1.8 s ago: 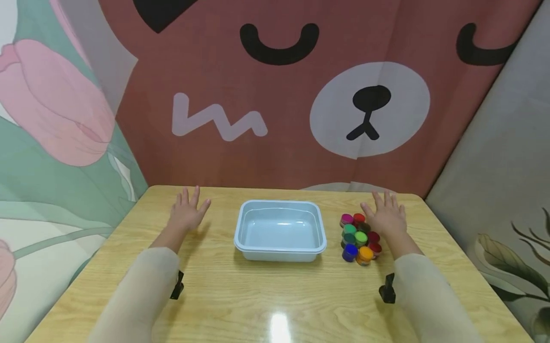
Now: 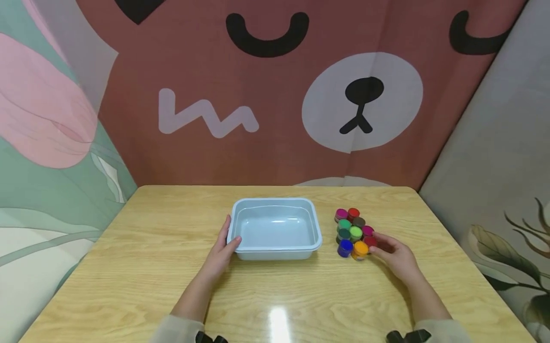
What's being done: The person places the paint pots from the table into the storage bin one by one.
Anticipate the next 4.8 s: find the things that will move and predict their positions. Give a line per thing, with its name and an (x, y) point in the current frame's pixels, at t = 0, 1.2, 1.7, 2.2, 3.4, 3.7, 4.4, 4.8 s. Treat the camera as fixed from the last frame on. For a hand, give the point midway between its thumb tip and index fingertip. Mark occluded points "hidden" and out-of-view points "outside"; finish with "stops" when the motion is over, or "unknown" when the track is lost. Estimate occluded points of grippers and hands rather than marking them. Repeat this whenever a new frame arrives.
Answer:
dark red paint pot: (370, 244) (380, 234) (357, 217) (319, 204) (260, 209) (255, 211) (251, 217) (251, 221)
right hand: (373, 240) (382, 228) (360, 211) (318, 201) (257, 208) (253, 210) (249, 217) (249, 221)

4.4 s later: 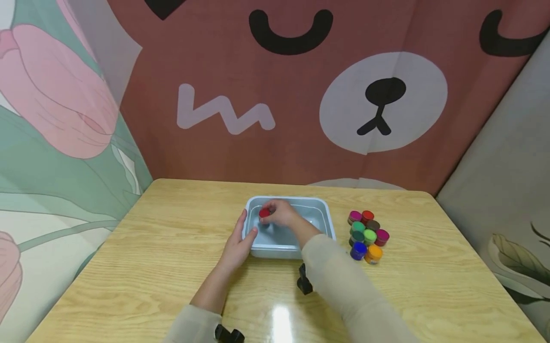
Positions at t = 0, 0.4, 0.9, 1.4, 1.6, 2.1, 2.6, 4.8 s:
right hand: (263, 215) (262, 219) (259, 219) (263, 216) (267, 213) (284, 202) (303, 202) (375, 249)

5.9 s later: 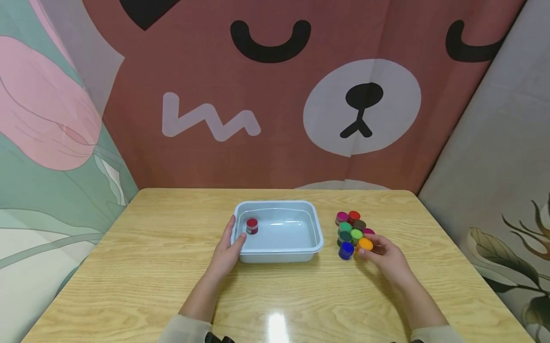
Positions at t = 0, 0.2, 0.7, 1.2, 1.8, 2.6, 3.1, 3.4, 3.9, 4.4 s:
orange paint pot: (364, 248) (363, 244) (357, 237) (337, 220) (313, 206) (283, 206) (271, 210) (268, 213) (266, 218) (266, 223)
right hand: (363, 242) (362, 239) (355, 230) (336, 216) (310, 204) (280, 204) (268, 208) (265, 212) (262, 217) (263, 223)

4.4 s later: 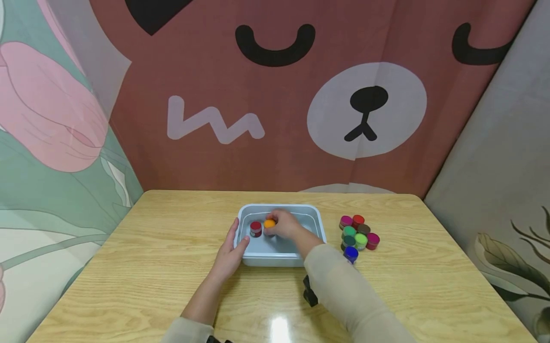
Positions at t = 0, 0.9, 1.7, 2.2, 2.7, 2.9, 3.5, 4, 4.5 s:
right hand: (266, 226) (265, 227) (266, 225) (271, 217) (289, 207) (300, 204) (335, 215) (351, 234) (354, 244)

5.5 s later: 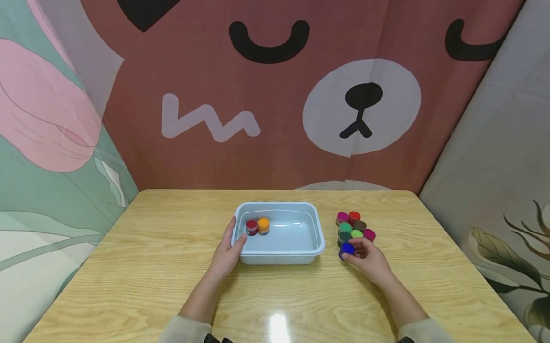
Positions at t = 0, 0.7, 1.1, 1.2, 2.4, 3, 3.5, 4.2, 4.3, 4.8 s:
blue paint pot: (346, 252) (347, 246) (345, 240) (343, 237) (302, 215) (285, 210) (277, 212) (275, 223) stops
right hand: (348, 249) (346, 241) (345, 236) (343, 232) (301, 213) (282, 207) (276, 210) (271, 223) (272, 223) (274, 227)

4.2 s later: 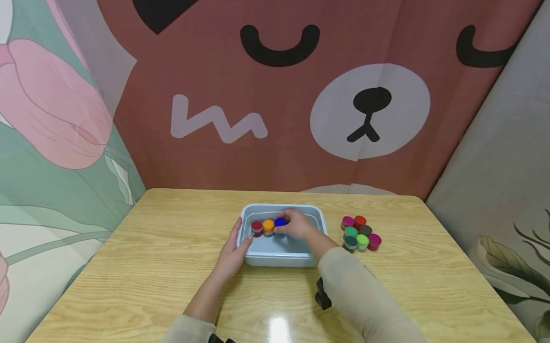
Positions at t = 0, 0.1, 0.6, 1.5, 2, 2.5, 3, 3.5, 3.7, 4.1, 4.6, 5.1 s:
right hand: (277, 224) (277, 225) (279, 228) (277, 227) (281, 220) (291, 214) (312, 209) (337, 211) (344, 214) (362, 219) (375, 230) (377, 235)

